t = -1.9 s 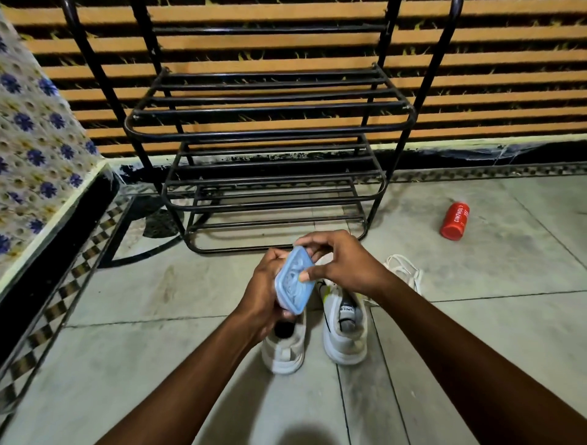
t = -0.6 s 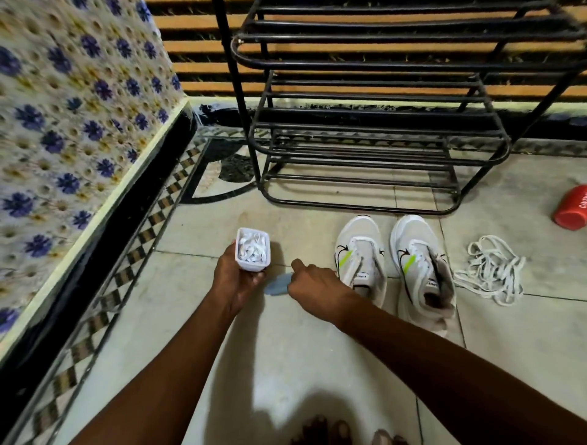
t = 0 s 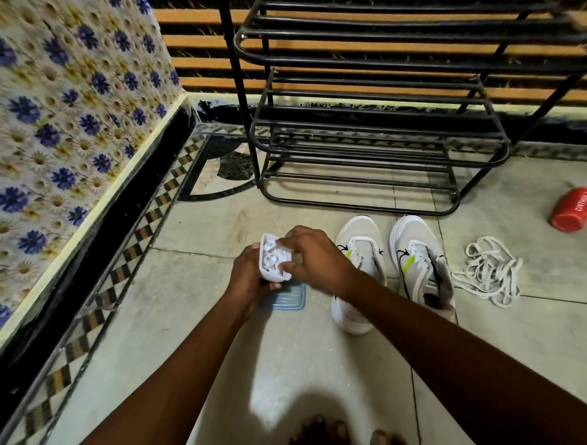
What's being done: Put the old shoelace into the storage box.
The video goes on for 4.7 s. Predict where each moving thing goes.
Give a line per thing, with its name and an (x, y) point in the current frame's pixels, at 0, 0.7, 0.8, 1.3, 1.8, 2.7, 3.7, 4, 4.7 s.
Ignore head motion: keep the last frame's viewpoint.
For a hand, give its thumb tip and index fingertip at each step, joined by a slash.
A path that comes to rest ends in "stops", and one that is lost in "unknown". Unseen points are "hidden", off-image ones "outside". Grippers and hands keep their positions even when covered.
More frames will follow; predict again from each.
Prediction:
small white plastic box: (272, 259) (267, 266) (264, 267) (264, 253) (261, 254) (453, 271) (539, 342) (531, 341) (531, 341)
off-white old shoelace: (489, 271) (489, 271) (489, 271) (489, 271) (489, 271) (489, 271) (489, 271) (489, 271) (502, 275)
bright white shoelace: (274, 257) (296, 235) (290, 238) (287, 240) (288, 238) (293, 240) stops
left hand: (273, 250)/(281, 253) (254, 255)/(263, 259) (251, 257)/(261, 259) (251, 243)/(258, 244) (247, 242)/(254, 245) (438, 293)/(420, 253) (505, 356)/(502, 315) (509, 320)/(506, 290) (484, 286)/(484, 272)
right hand: (284, 266)/(282, 249) (301, 233)/(301, 231) (302, 233)/(299, 231) (303, 248)/(291, 234) (298, 240)/(293, 230) (477, 264)/(474, 261) (554, 344)/(538, 335) (538, 320)/(546, 319) (506, 283)/(515, 289)

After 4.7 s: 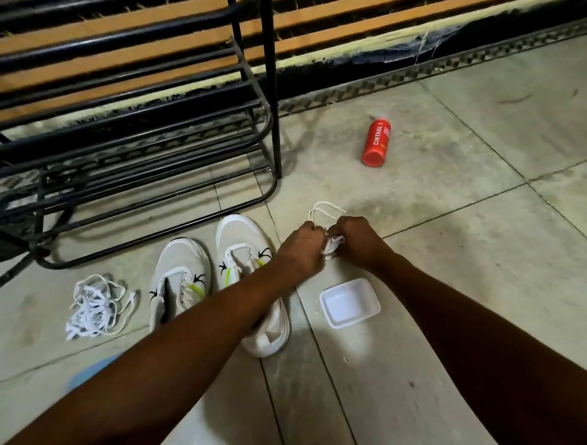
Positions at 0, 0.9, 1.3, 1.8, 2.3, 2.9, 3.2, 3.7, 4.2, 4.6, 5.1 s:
off-white old shoelace: (330, 239) (336, 288) (351, 289) (347, 298) (340, 301) (343, 303) (350, 303) (350, 307) (351, 307) (349, 304) (342, 302)
left hand: (320, 257)/(318, 240) (321, 297)/(331, 277) (330, 313)/(335, 301) (329, 325)/(327, 316) (331, 314)/(327, 275) (328, 290)/(336, 282) (335, 312)/(349, 311) (345, 304)/(352, 289) (328, 311)/(346, 307) (336, 311)/(344, 303) (324, 302)/(339, 287)
right hand: (332, 247)/(338, 251) (351, 300)/(354, 295) (370, 275)/(367, 276) (337, 279)/(330, 266) (378, 323)/(349, 313) (359, 309)/(352, 307) (372, 300)/(363, 297) (371, 303)/(360, 296) (371, 306)/(360, 302) (363, 307)/(360, 305) (354, 301)/(347, 286)

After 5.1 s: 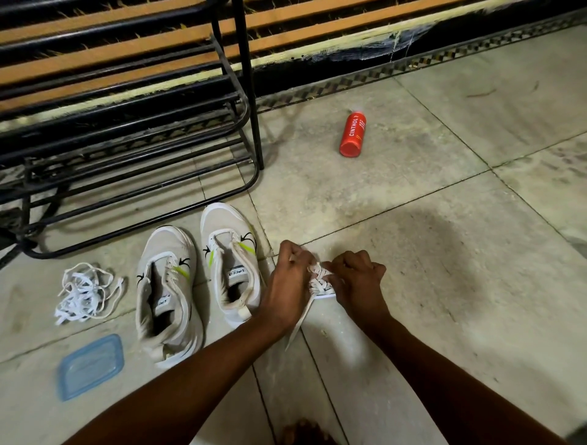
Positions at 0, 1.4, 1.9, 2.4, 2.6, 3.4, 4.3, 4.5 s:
left hand: (302, 279)/(315, 265) (301, 290)/(313, 283) (303, 288)/(315, 254) (301, 295)/(305, 289) (300, 294)/(310, 289) (307, 284)/(314, 274) (298, 283)/(309, 275) (302, 279)/(307, 278)
right hand: (331, 279)/(324, 266) (340, 282)/(337, 284) (342, 278)/(325, 278) (341, 284)/(327, 286) (342, 293)/(334, 291) (337, 281)/(331, 273) (342, 269)/(335, 275) (346, 277)/(332, 274)

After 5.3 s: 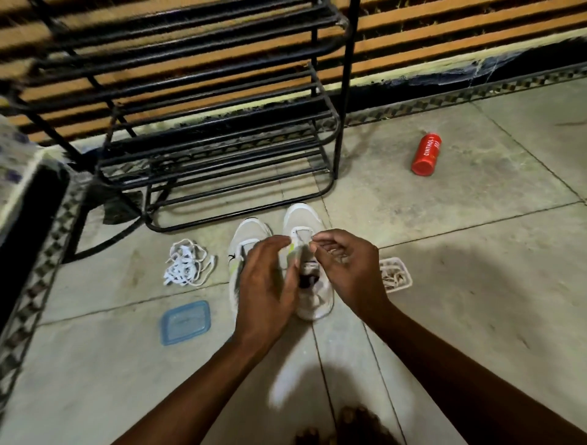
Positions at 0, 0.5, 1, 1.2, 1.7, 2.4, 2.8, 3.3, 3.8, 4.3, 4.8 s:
blue plastic lid: (185, 322) (173, 318) (173, 314) (206, 296) (282, 249) (396, 275) (391, 277) (388, 278) (387, 279) (385, 259) (332, 190)
small white plastic box: (394, 275) (394, 275) (394, 275) (394, 275) (394, 275) (394, 275) (392, 287) (388, 284) (387, 284) (385, 262) (332, 193)
off-white old shoelace: (393, 276) (393, 276) (393, 276) (393, 276) (393, 276) hidden hidden (388, 278) (388, 279) (386, 259) (333, 191)
left hand: (293, 259)/(291, 242) (206, 345)/(216, 302) (199, 349)/(205, 308) (215, 308)/(204, 274) (272, 259)/(259, 225) (381, 293)/(380, 268) (379, 296)/(378, 266) (380, 297)/(377, 270) (378, 299)/(374, 265) (368, 269)/(359, 242) (316, 216)/(310, 192)
right hand: (316, 247)/(316, 238) (276, 272)/(272, 269) (282, 279)/(277, 276) (273, 281)/(271, 271) (295, 284)/(293, 239) (411, 298)/(395, 261) (408, 305)/(390, 263) (395, 299)/(391, 261) (402, 290)/(392, 260) (400, 260)/(404, 257) (355, 198)/(361, 201)

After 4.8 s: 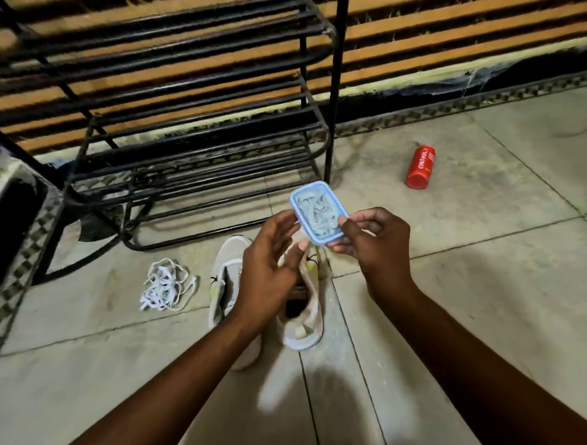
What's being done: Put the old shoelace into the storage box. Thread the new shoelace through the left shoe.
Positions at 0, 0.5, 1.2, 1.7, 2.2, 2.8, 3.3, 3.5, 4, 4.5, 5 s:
blue plastic lid: (319, 212) (286, 132) (290, 110) stops
small white plastic box: (319, 216) (285, 136) (291, 123) stops
off-white old shoelace: (319, 213) (284, 134) (290, 112) stops
bright white shoelace: (168, 285) (168, 285) (168, 285) (168, 285) (168, 285) (168, 285) (164, 282) (140, 281) (116, 316) stops
bright white shoelace: hidden hidden hidden hidden hidden hidden hidden hidden (120, 244) (125, 297) (128, 330)
left hand: (301, 241)/(294, 214) (280, 157)/(270, 130) (284, 137)/(281, 107) (271, 126)/(263, 111) (193, 210)/(196, 205) (153, 325)/(159, 316) (175, 301)/(171, 304) (138, 271)/(140, 274) (86, 264)/(89, 271) (131, 331)/(133, 301) (135, 371)/(135, 363)
right hand: (344, 220)/(351, 223) (302, 143)/(308, 130) (300, 120)/(309, 110) (303, 136)/(307, 117) (235, 200)/(233, 193) (205, 276)/(196, 275) (202, 289)/(195, 286) (185, 278)/(166, 246) (152, 229)/(148, 230) (121, 269)/(124, 263) (121, 276)/(127, 270)

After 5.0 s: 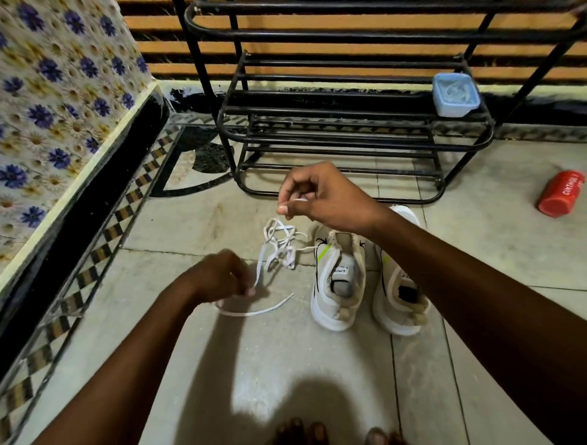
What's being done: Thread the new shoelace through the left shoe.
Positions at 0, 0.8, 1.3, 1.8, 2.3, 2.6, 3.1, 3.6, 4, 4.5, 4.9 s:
bright white shoelace: (282, 248) (282, 248) (282, 248) (282, 248) (282, 215) (283, 201) (262, 212) (250, 218) stops
bright white shoelace: (261, 261) (267, 283) (255, 286) (270, 289) (304, 301) (271, 288) (268, 288) (287, 284) (296, 282) (303, 296) (273, 272)
left hand: (249, 299)/(248, 292) (273, 266)/(279, 231) (238, 305)/(242, 298) (276, 284)/(278, 297) (304, 268)/(306, 258) (280, 196)/(283, 194) (255, 220)/(252, 211) (304, 214)/(313, 228) (330, 233)/(330, 230) (339, 232)/(341, 233) (339, 239)/(346, 241)
right hand: (281, 211)/(285, 208) (282, 216)/(280, 208) (282, 205)/(284, 196) (314, 224)/(306, 223) (339, 242)/(325, 242) (343, 233)/(326, 231) (336, 230)/(336, 231) (337, 223)/(331, 219) (349, 225)/(347, 213) (346, 251)/(357, 244) (351, 242)/(358, 239)

